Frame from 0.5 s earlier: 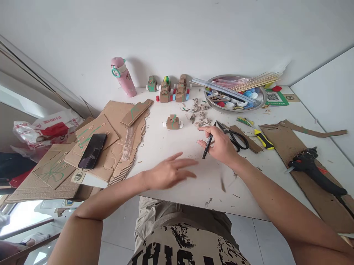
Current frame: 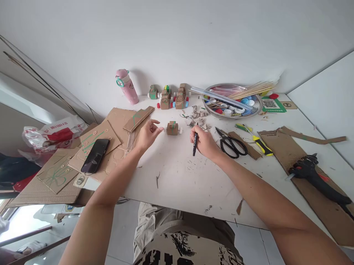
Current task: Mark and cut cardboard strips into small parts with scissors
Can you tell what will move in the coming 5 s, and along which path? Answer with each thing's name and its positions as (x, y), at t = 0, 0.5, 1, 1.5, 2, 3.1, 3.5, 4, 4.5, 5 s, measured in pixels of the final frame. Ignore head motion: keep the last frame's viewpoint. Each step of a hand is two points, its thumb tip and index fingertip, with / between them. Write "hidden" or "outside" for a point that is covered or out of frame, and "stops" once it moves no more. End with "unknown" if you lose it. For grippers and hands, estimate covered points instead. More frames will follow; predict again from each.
small cardboard toy car with white wheels: (173, 128) (161, 119) (145, 98) (152, 97) stops
black marker pen: (195, 141) (188, 142) (170, 157) (176, 163) (175, 163) (226, 139) (226, 140) (213, 151) (219, 147) (212, 149)
left hand: (163, 128)/(160, 125) (163, 126)/(160, 117) (147, 104)/(145, 97) (152, 104)/(150, 96) (151, 103)/(149, 94) (173, 118)/(186, 123) (187, 127)/(191, 129) (200, 134)/(193, 140) (200, 141)/(192, 143) (198, 143)/(192, 143)
right hand: (188, 137)/(194, 137) (176, 140)/(182, 138) (159, 161)/(156, 150) (162, 169)/(158, 157) (162, 168)/(157, 155) (200, 118)/(200, 125) (206, 126)/(201, 129) (192, 137)/(192, 138) (199, 132)/(200, 138) (187, 142)/(195, 146)

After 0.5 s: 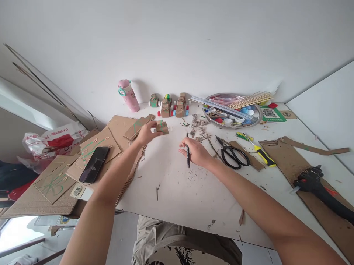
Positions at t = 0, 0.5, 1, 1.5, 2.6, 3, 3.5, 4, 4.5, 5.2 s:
small cardboard toy car with white wheels: (161, 127) (146, 106) (153, 106) stops
black marker pen: (188, 151) (170, 166) (176, 173) (176, 173) (226, 150) (227, 151) (214, 162) (220, 158) (213, 160) (208, 164)
left hand: (163, 134)/(160, 126) (148, 112)/(146, 106) (152, 112)/(151, 104) (152, 111)/(150, 102) (173, 128)/(186, 132) (187, 137)/(192, 139) (200, 145)/(193, 150) (201, 153)/(193, 153) (199, 155)/(193, 154) (197, 153)/(196, 166)
right hand: (176, 149)/(182, 147) (159, 170)/(156, 159) (162, 179)/(158, 166) (162, 178)/(157, 164) (201, 128)/(200, 135) (206, 137)/(202, 139) (193, 148)/(192, 148) (199, 142)/(201, 149) (187, 152)/(195, 156) (187, 156)/(195, 162)

